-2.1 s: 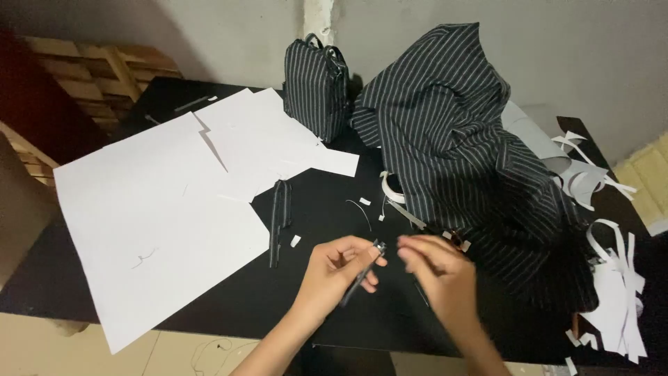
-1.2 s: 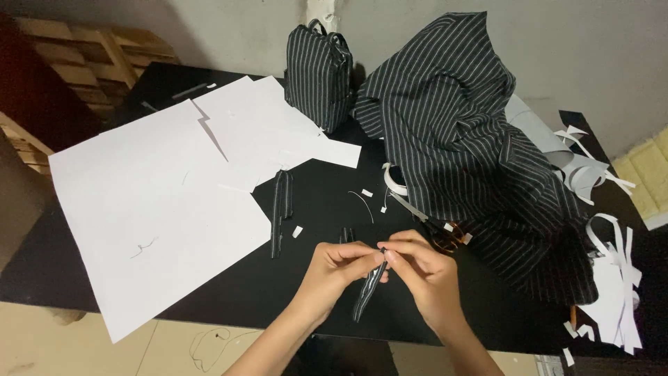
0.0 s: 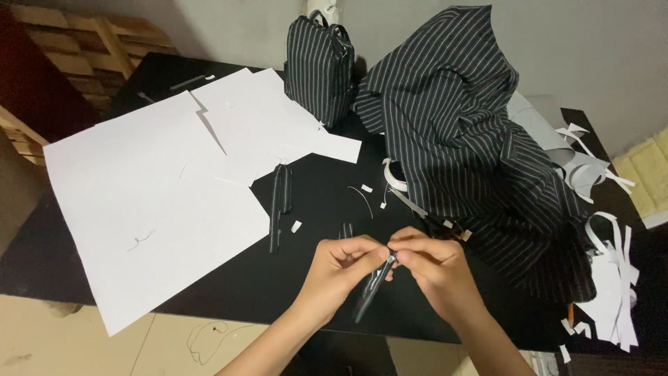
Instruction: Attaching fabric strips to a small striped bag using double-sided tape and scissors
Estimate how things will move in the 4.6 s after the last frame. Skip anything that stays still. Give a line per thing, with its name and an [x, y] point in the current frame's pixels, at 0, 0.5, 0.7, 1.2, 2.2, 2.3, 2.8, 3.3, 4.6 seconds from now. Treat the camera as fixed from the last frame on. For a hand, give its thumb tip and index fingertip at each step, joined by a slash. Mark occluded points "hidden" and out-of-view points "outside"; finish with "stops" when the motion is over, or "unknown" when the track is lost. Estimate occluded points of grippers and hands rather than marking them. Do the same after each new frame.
short striped fabric strip: [374, 285] [371, 284] [384, 270] [388, 246] [385, 227] [386, 235] [378, 250] [366, 234] [361, 172]
left hand: [388, 253]/[394, 264] [383, 250]/[389, 264] [393, 258]/[400, 245] [382, 264]/[386, 246] [353, 259]/[362, 241] [353, 265]/[364, 250] [348, 259]/[369, 255] [358, 247]/[371, 243] [351, 27]/outside
right hand: [398, 257]/[389, 248] [390, 251]/[391, 247] [403, 239]/[397, 240] [414, 221]/[412, 245] [446, 233]/[420, 242] [426, 235]/[431, 220] [416, 210]/[408, 214] [368, 241]/[364, 232] [363, 181]/[367, 164]

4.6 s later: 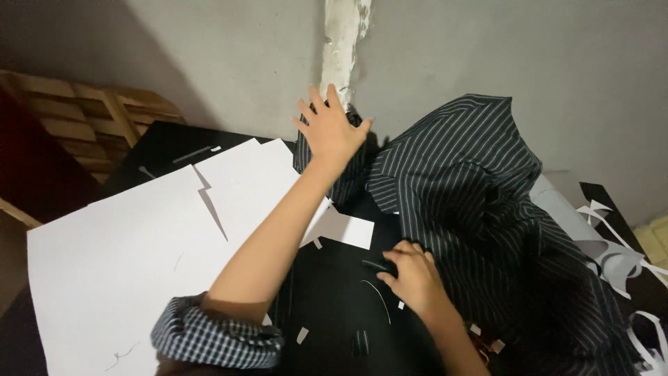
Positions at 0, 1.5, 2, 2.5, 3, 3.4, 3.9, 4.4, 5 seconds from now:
short striped fabric strip: [377, 265] [411, 279] [399, 260] [394, 262] [400, 299] [415, 326] [436, 308] [436, 353] outside
left hand: [369, 119]/[329, 86] [405, 306]/[403, 304] [390, 274]/[394, 268] [382, 274]/[389, 271] [404, 259]/[403, 248] [422, 279]/[424, 270] [436, 300]/[431, 300] [407, 324]/[424, 311] outside
right hand: [380, 277]/[384, 255] [419, 274]/[412, 261] [411, 258]/[412, 252] [408, 256]/[408, 253] [420, 265]/[412, 274] [438, 295]/[423, 299] [448, 303]/[450, 296] [495, 342]/[481, 339] outside

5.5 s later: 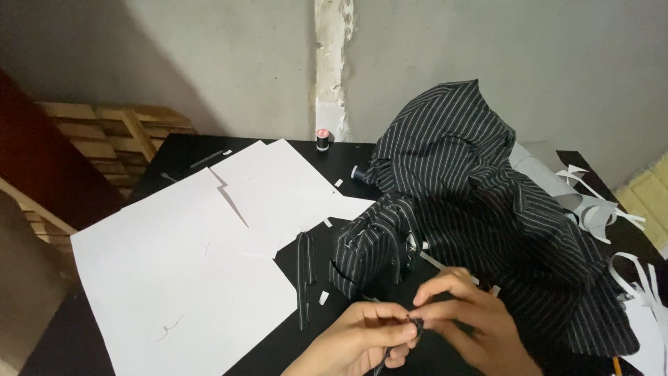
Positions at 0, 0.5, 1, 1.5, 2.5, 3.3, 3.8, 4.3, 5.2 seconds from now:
short striped fabric strip: [402, 341] [380, 219] [402, 201] [399, 208] [395, 207] [451, 206] [455, 196] [450, 198] [416, 250]
small striped bag: [376, 245] [376, 245] [376, 245] [376, 245] [376, 245] [424, 254] [438, 261] [421, 259] [417, 292]
left hand: [416, 333]/[420, 330] [367, 200]/[373, 203] [395, 206]/[400, 198] [389, 217]/[391, 205] [392, 220]/[391, 208] [429, 234]/[423, 179] [433, 227]/[417, 197] [424, 190]/[431, 182] [406, 258]/[417, 250]
right hand: [426, 317]/[416, 321] [403, 201]/[406, 201] [409, 203]/[409, 209] [403, 206]/[399, 202] [411, 206]/[399, 192] [453, 217]/[448, 189] [461, 207]/[449, 179] [458, 211]/[447, 184] [441, 258]/[429, 238]

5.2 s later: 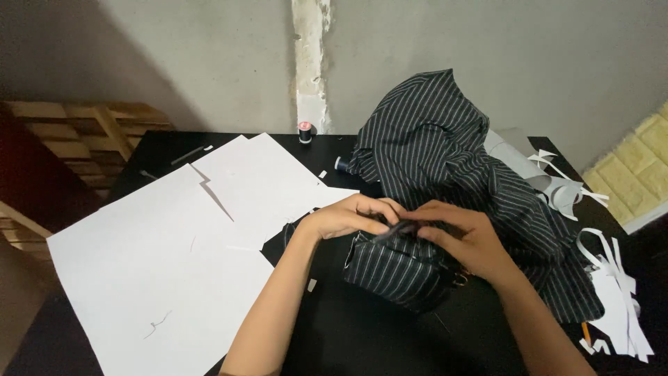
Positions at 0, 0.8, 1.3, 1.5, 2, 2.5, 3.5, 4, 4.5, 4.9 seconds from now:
short striped fabric strip: [396, 229] [419, 207] [424, 208] [421, 209] [420, 216] [421, 222] [416, 205] stops
small striped bag: [398, 266] [408, 251] [410, 252] [410, 252] [411, 254] [412, 263] stops
left hand: [386, 236]/[397, 229] [406, 217]/[415, 210] [413, 219]/[420, 213] [411, 221]/[418, 213] [404, 228]/[411, 220] [411, 235]/[411, 222] [407, 214]/[407, 201] [407, 217]/[407, 207] [409, 218]/[408, 206] [407, 223]/[404, 208]
right hand: [418, 233]/[407, 216] [435, 200]/[425, 191] [441, 217]/[432, 206] [430, 218]/[426, 206] [432, 224]/[430, 218] [432, 231]/[432, 226] [429, 218]/[420, 205] [432, 222]/[421, 205] [432, 220]/[422, 198] [434, 216]/[424, 197]

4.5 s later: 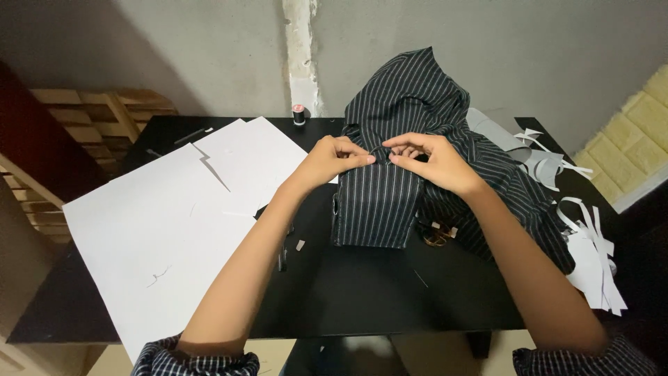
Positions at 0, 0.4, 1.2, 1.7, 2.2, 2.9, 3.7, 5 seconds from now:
short striped fabric strip: [381, 154] [381, 154] [382, 168] [439, 170] [465, 142] [392, 188] [395, 243] [384, 261]
small striped bag: [376, 203] [374, 203] [374, 210] [357, 195] [334, 172] [328, 180] [327, 180] [337, 171]
left hand: [373, 162]/[374, 153] [372, 167]/[371, 156] [355, 251]/[329, 189] [346, 239]/[340, 227] [338, 207]/[302, 202] [368, 223]/[329, 205] [381, 247]/[375, 219] [357, 203]/[335, 195]
right hand: [392, 162]/[384, 143] [394, 159]/[386, 143] [399, 177]/[389, 163] [421, 167]/[420, 156] [443, 141]/[442, 144] [368, 193]/[367, 187] [392, 250]/[385, 253] [433, 223]/[437, 225]

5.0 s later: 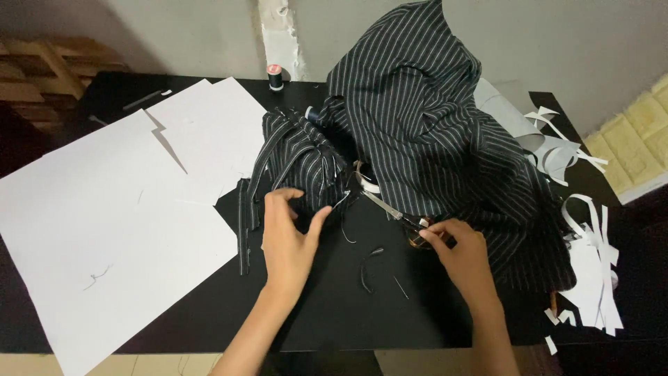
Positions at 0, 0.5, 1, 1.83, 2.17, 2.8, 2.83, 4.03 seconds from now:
small striped bag: [304, 167] [293, 162] [288, 139] [294, 162] stops
orange-handled scissors: [407, 220] [407, 220] [407, 220] [406, 219] [407, 227] [441, 260] [431, 263] [396, 246]
roll of white double-sided tape: [366, 179] [366, 179] [366, 179] [366, 179] [369, 177] [405, 183] [409, 185] [421, 209]
left hand: [327, 210]/[299, 201] [307, 192]/[265, 175] [294, 160]/[228, 111] [351, 179]/[351, 150] [344, 168]/[354, 166] [397, 169]/[394, 172] [397, 170]/[394, 175] [386, 200]/[381, 205]
right hand: [420, 231]/[425, 232] [383, 257]/[373, 241] [392, 254]/[385, 246] [414, 236]/[419, 230] [424, 250]/[429, 232] [470, 271]/[426, 275] [461, 271]/[418, 285] [411, 261]/[398, 296]

